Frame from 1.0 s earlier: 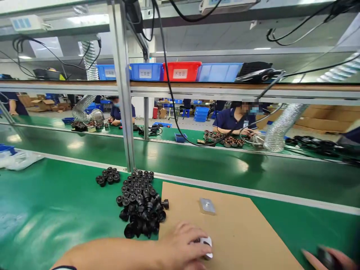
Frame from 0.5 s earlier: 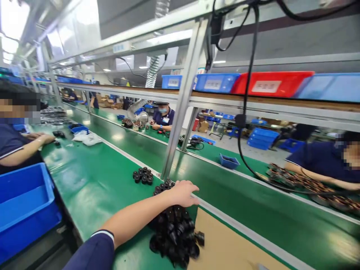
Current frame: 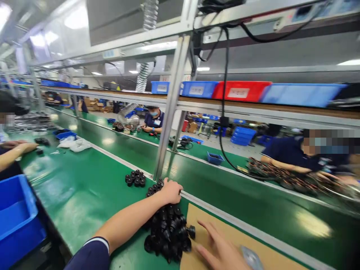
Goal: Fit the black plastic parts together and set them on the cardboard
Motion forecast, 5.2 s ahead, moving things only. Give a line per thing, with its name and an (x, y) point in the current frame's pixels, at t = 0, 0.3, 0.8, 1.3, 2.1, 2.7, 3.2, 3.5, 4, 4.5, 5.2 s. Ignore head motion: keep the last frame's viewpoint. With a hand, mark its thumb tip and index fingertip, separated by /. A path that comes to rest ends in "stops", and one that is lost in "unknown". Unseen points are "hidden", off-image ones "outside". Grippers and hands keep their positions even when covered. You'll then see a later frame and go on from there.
black plastic cap with side stub: (191, 232) (202, 239) (250, 250) (252, 252) (242, 265) (238, 267) outside (236, 269) outside stops
black cylindrical socket body: hidden (185, 189) outside (229, 269) (231, 258) (230, 259) (230, 262) (230, 262) (230, 265) (229, 264) (229, 260)
left hand: (181, 199)/(181, 193) (186, 193)/(189, 190) outside outside (237, 269)/(241, 259) (236, 269)/(241, 256) outside/(241, 260) outside/(241, 260) outside/(240, 262) outside/(240, 265) (241, 269)/(239, 263)
right hand: (200, 246)/(197, 224) (207, 249)/(200, 235) (261, 251)/(249, 248) (264, 252)/(250, 246) outside/(247, 256) outside/(242, 257) outside/(241, 268) outside/(242, 269) outside/(243, 266) outside/(239, 269) outside/(238, 262)

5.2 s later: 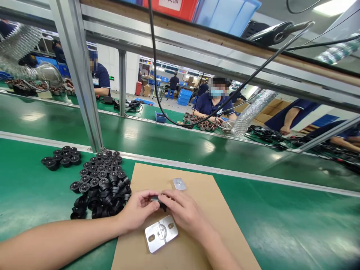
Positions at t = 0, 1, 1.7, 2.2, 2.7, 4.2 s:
left hand: (161, 202)/(163, 196) (155, 199)/(158, 188) (157, 200)/(161, 204) (158, 207)/(159, 196) (159, 204)/(161, 200) (158, 202)/(159, 195)
right hand: (170, 202)/(160, 198) (165, 202)/(162, 190) (168, 206)/(157, 200) (166, 205)/(161, 192) (168, 208)/(159, 201) (160, 205)/(158, 195)

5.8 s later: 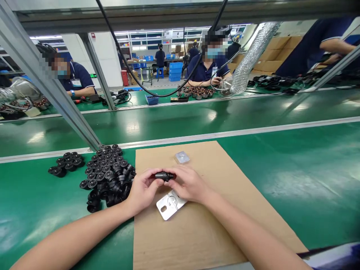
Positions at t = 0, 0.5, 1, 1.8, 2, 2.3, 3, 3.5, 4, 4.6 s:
black plastic cap with side stub: (169, 176) (166, 172) (165, 172) (168, 177) (167, 176) (165, 179) (167, 185) (167, 180) (165, 177) (168, 187)
black cylindrical socket body: (160, 176) (158, 174) (159, 176) (161, 179) (160, 178) (159, 180) (161, 186) (160, 181) (158, 179) (162, 185)
left hand: (163, 179)/(164, 171) (161, 177)/(162, 169) (168, 182)/(162, 177) (166, 182)/(167, 175) (165, 181)/(167, 176) (162, 183)/(166, 178) (165, 183)/(163, 195) (163, 186)/(166, 181) (161, 184)/(164, 177) (164, 183)/(163, 195)
right hand: (167, 180)/(163, 172) (166, 176)/(162, 168) (168, 171)/(169, 163) (168, 182)/(162, 173) (167, 182)/(162, 173) (165, 183)/(161, 176) (172, 183)/(161, 183) (166, 184)/(162, 178) (165, 181)/(161, 177) (175, 183)/(160, 181)

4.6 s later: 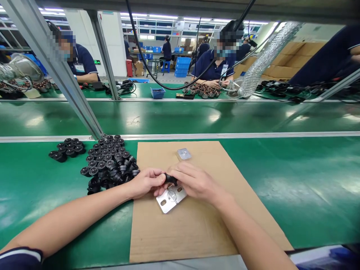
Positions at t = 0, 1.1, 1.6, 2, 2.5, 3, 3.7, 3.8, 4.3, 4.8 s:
black plastic cap with side stub: (173, 180) (168, 172) (171, 166) (178, 157) (178, 159) (180, 158) (175, 168) (170, 172) (170, 169) (169, 169)
black cylindrical socket body: (166, 178) (161, 172) (164, 167) (163, 167) (164, 170) (167, 171) (159, 162) (158, 161) stops
left hand: (169, 176)/(167, 187) (162, 164)/(164, 173) (165, 170)/(162, 164) (162, 163)/(163, 164) (162, 165)/(164, 166) (165, 168)/(169, 168) (159, 162)/(162, 154) (157, 161)/(161, 154) stops
right hand: (179, 177)/(166, 174) (174, 174)/(163, 170) (169, 169)/(167, 165) (182, 154)/(174, 154) (179, 158)/(173, 152) (178, 158)/(175, 151) (180, 171)/(167, 161) (180, 174)/(163, 165) (179, 175)/(157, 165) (178, 174)/(155, 165)

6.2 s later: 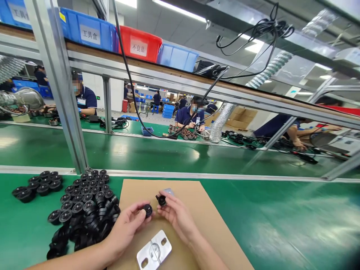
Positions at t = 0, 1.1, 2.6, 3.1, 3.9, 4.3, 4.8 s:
black plastic cap with side stub: (161, 200) (154, 210) (156, 219) (154, 218) (157, 210) (156, 209) (150, 203)
black cylindrical socket body: (147, 211) (147, 213) (148, 218) (147, 218) (149, 210) (148, 209) (149, 207)
left hand: (146, 209)/(150, 202) (147, 216)/(151, 205) (146, 227)/(151, 213) (147, 221)/(150, 209) (144, 209)/(147, 201) (147, 216)/(147, 201) (112, 196)/(117, 194)
right hand: (165, 197)/(160, 191) (152, 217)/(147, 205) (151, 222)/(155, 224) (158, 219)/(148, 213) (157, 217)/(153, 208) (157, 216)/(154, 208) (153, 210)/(152, 194)

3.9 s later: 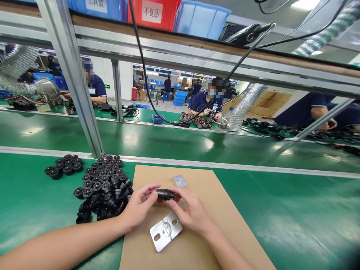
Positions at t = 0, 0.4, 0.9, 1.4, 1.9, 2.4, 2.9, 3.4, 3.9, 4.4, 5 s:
black plastic cap with side stub: (169, 195) (168, 194) (162, 188) stops
black plastic cap with side stub: hidden hidden hidden (161, 187) (181, 186) (187, 188) (188, 185) (192, 185) (183, 186) (173, 200) (166, 203)
black cylindrical socket body: hidden hidden hidden hidden hidden (119, 160) (123, 161) (143, 196) (156, 210) (158, 205) (158, 203)
left hand: (158, 194)/(160, 186) (160, 199)/(160, 186) (126, 179)/(131, 178) (153, 186)/(156, 190) (124, 160)/(127, 157) (126, 160)/(122, 162) (125, 162)/(126, 161) (142, 195)/(148, 191) (159, 218)/(161, 210) (165, 217)/(163, 202) (159, 209)/(166, 195)
right hand: (170, 201)/(166, 193) (170, 200)/(168, 193) (166, 195)/(165, 180) (173, 204)/(166, 182) (182, 185)/(175, 176) (187, 186)/(180, 177) (186, 189)/(183, 178) (188, 183)/(181, 177) (180, 190)/(181, 182) (173, 207)/(171, 195) (167, 210)/(162, 199)

